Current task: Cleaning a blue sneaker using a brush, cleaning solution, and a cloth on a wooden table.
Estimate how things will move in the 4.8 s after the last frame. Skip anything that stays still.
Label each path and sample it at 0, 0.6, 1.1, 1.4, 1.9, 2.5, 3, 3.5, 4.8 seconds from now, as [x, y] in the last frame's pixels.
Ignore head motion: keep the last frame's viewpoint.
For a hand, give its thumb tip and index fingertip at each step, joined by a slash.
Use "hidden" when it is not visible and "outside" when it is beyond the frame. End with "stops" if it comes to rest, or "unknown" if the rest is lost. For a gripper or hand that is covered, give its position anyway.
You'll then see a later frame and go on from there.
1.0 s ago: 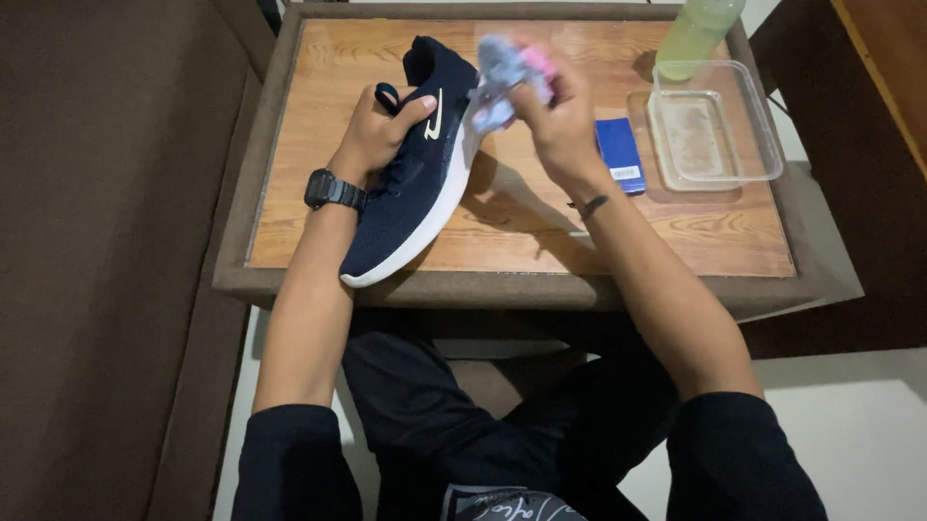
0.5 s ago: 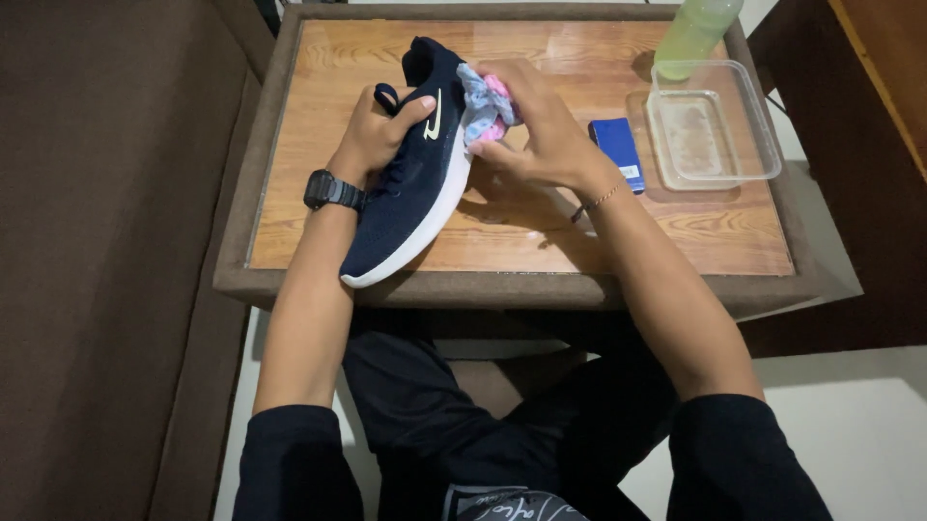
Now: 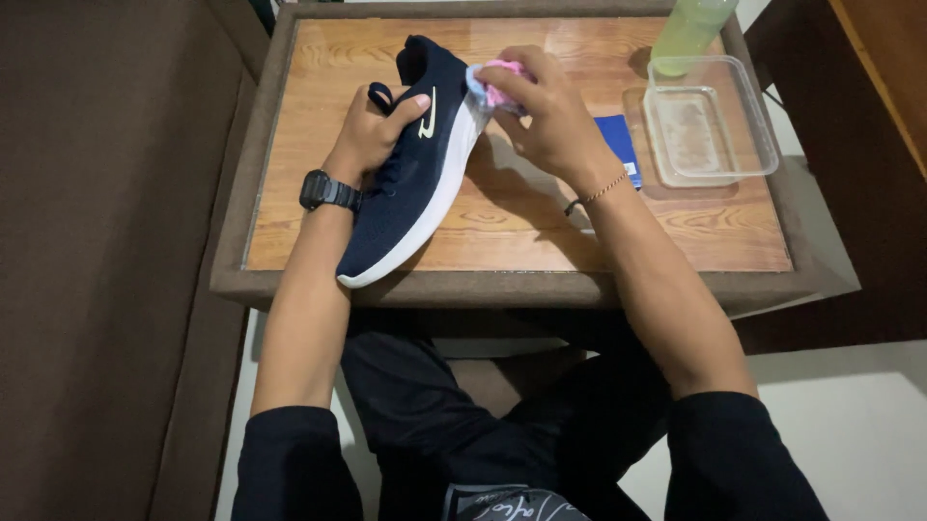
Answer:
pink and blue cloth: [497, 85] [485, 134] [483, 112] [475, 113] [474, 129] [480, 113] [477, 120] [491, 105] [487, 118]
right hand: [499, 107]/[480, 77] [467, 154]/[455, 134] [480, 112]/[469, 94] [465, 154]/[448, 86] [467, 157]/[445, 125] [473, 144]/[467, 93] [465, 155]/[443, 110] [475, 128]/[460, 88] [473, 124]/[465, 105]

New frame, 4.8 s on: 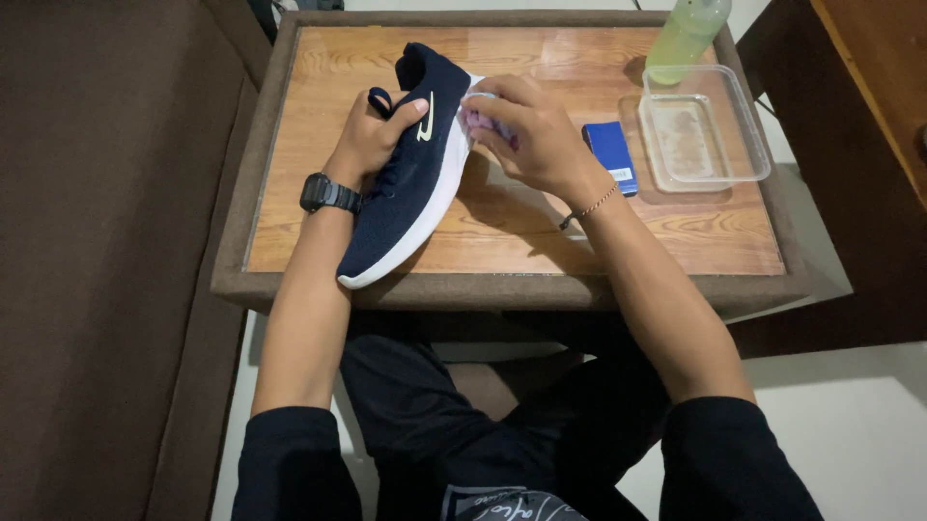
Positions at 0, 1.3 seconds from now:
pink and blue cloth: [487, 122] [500, 169]
right hand: [472, 128]/[465, 108] [493, 181]/[473, 162]

